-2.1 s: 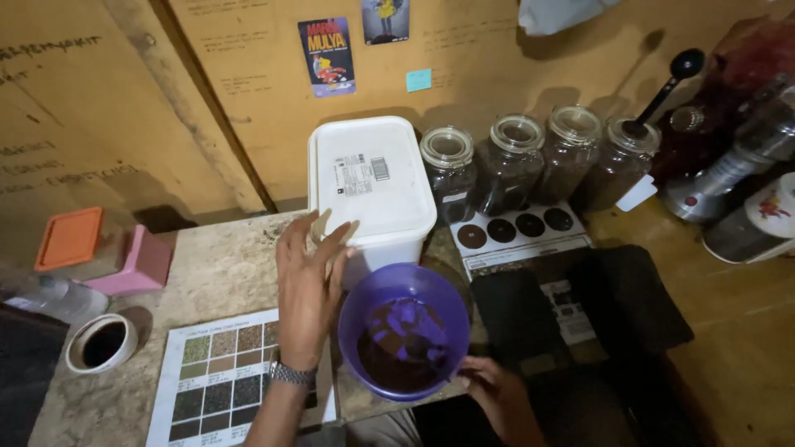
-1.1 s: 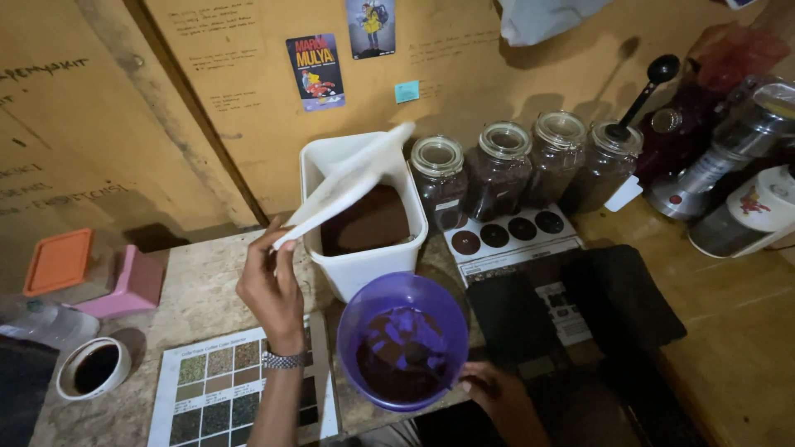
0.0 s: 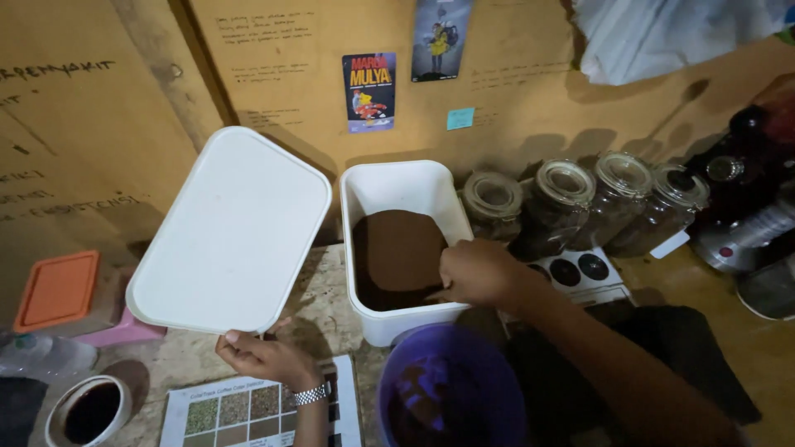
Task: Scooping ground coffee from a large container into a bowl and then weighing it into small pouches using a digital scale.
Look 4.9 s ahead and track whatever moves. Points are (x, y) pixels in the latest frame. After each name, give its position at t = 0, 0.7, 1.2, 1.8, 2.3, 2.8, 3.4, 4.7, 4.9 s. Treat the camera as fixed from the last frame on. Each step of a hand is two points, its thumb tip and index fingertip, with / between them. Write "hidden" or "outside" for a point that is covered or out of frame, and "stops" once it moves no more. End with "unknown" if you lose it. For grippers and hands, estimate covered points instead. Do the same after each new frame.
metal scoop: (435, 296) (417, 294) (395, 285) (406, 242) (405, 219) (398, 244) (396, 257) (444, 237) (465, 278)
right hand: (428, 305)/(467, 295) (440, 293)/(452, 277) (381, 252)/(399, 262) (423, 203)/(420, 208) (416, 177)/(419, 184) (399, 202)/(403, 212) (391, 203)/(398, 211) (481, 175)/(479, 189) (495, 195)/(488, 204)

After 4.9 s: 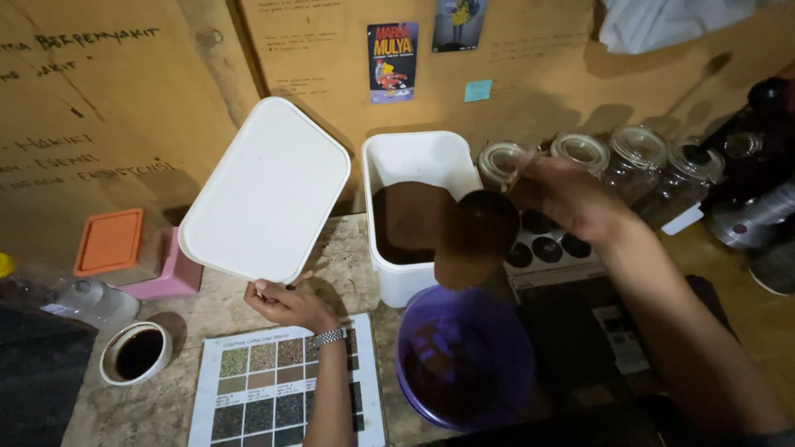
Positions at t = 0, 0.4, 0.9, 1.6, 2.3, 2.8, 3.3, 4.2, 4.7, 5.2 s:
metal scoop: (481, 232) (484, 301) (458, 314) (502, 230) (410, 212) (420, 225) (430, 195) (481, 208) (490, 304) (470, 335)
right hand: (512, 152)/(505, 162) (524, 227)/(516, 230) (495, 300)/(489, 291) (592, 170)/(582, 178) (405, 174)/(411, 170) (419, 173)/(420, 174) (449, 129)/(455, 136) (518, 131)/(533, 151) (533, 231)/(525, 227) (511, 357)/(496, 343)

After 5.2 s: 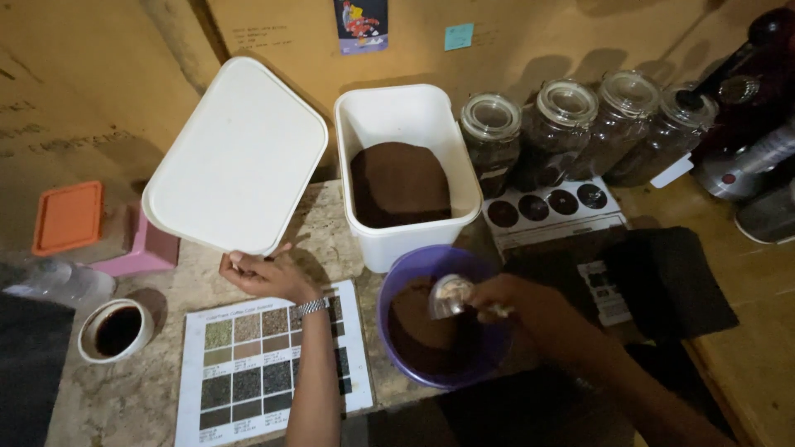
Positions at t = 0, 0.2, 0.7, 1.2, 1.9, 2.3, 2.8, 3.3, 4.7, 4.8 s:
metal scoop: (451, 297) (462, 285) (490, 246) (432, 148) (415, 204) (404, 192) (407, 159) (424, 135) (481, 255) (489, 245)
right hand: (492, 316)/(477, 303) (504, 315)/(504, 305) (585, 197)/(581, 194) (454, 100)/(451, 105) (395, 167)/(405, 165) (403, 134)/(405, 137) (427, 90)/(428, 96) (470, 57)/(471, 76) (533, 212)/(529, 195) (550, 174)/(553, 163)

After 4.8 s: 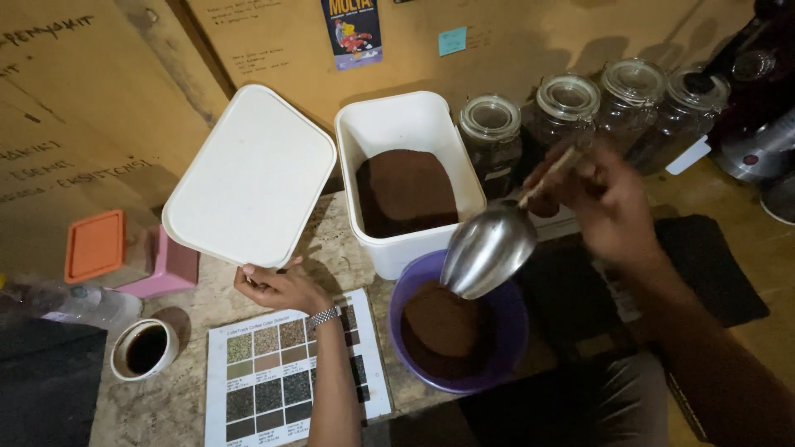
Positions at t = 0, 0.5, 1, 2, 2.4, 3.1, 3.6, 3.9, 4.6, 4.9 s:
white plastic container lid: (250, 178) (251, 178) (256, 177) (254, 179) (253, 179) (250, 180) (231, 163) (229, 145) (340, 149) (356, 155)
metal scoop: (491, 248) (412, 153) (394, 206) (417, 149) (422, 135) (461, 180) (483, 270) (477, 279) (525, 285) (544, 264)
left hand: (248, 271)/(252, 263) (244, 272)/(252, 264) (245, 269)/(254, 261) (245, 269)/(252, 263) (245, 271)/(252, 264) (246, 276)/(249, 266) (229, 287)/(228, 276) (230, 304)/(217, 288) (315, 309)/(301, 298) (323, 305)/(307, 296)
right hand: (547, 175)/(549, 163) (432, 99)/(436, 86) (386, 167)/(391, 164) (435, 73)/(442, 83) (452, 62)/(458, 74) (481, 104)/(494, 114) (508, 187)/(514, 187) (491, 245)/(511, 239) (595, 286)/(625, 283) (654, 237)/(671, 248)

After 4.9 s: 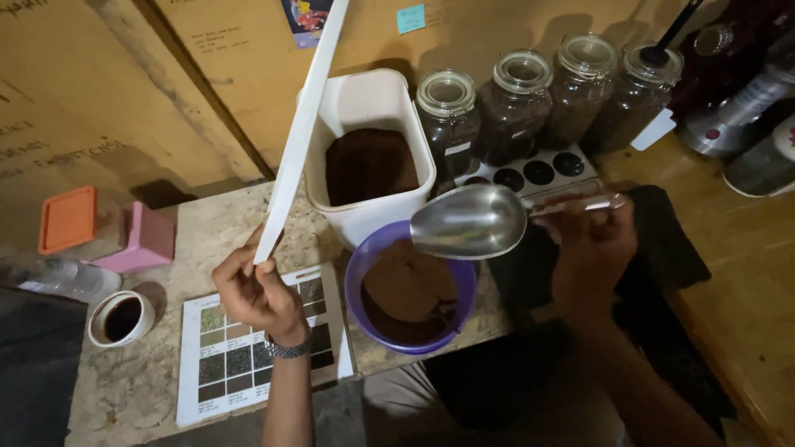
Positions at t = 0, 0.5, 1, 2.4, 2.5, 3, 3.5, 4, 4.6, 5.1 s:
white plastic container lid: (301, 124) (355, 120) (365, 140) stops
metal scoop: (472, 222) (390, 167) hidden hidden hidden hidden hidden hidden hidden hidden
left hand: (265, 262)/(253, 256) (312, 221)/(308, 217) (337, 214)/(334, 211) (350, 210)/(351, 198) (349, 210)/(352, 197) (351, 251)/(318, 222) (361, 309)/(341, 286) (364, 324)/(343, 294) (378, 335)/(350, 307) (376, 330)/(353, 306)
right hand: (566, 192)/(583, 202) (419, 142)/(433, 126) (405, 177)/(421, 177) (419, 164)/(425, 138) (419, 164)/(426, 141) (501, 205)/(506, 182) (506, 328)/(571, 261) (570, 315)/(611, 280) (591, 319)/(605, 283) (582, 308)/(591, 280)

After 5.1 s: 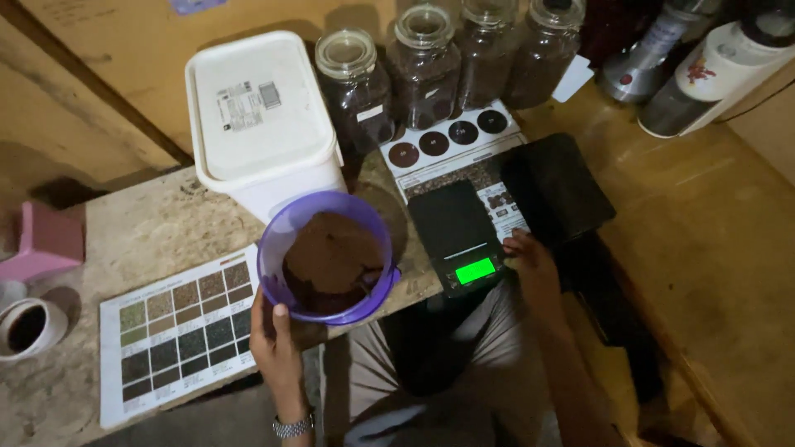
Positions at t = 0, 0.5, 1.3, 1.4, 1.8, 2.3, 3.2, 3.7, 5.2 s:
purple plastic bowl: (325, 258) (323, 258) (319, 260) (317, 260) (318, 258) (319, 255) (309, 236) (283, 258) (283, 258)
small black pouch: (558, 186) (558, 186) (558, 186) (558, 186) (558, 186) (548, 182) (554, 175) (417, 212) (275, 241)
left hand: (278, 305)/(262, 285) (276, 307)/(262, 288) (277, 307)/(262, 287) (276, 306)/(262, 288) (275, 307)/(263, 289) (274, 307)/(259, 291) (287, 287)/(249, 268) (346, 256)/(332, 228) (312, 263)/(267, 248)
right hand: (506, 262)/(513, 234) (512, 260)/(513, 235) (508, 257)/(516, 233) (509, 258)/(516, 233) (509, 259)/(519, 238) (540, 215)/(586, 189) (549, 201)/(613, 168) (412, 265)/(460, 187) (337, 247)/(337, 228)

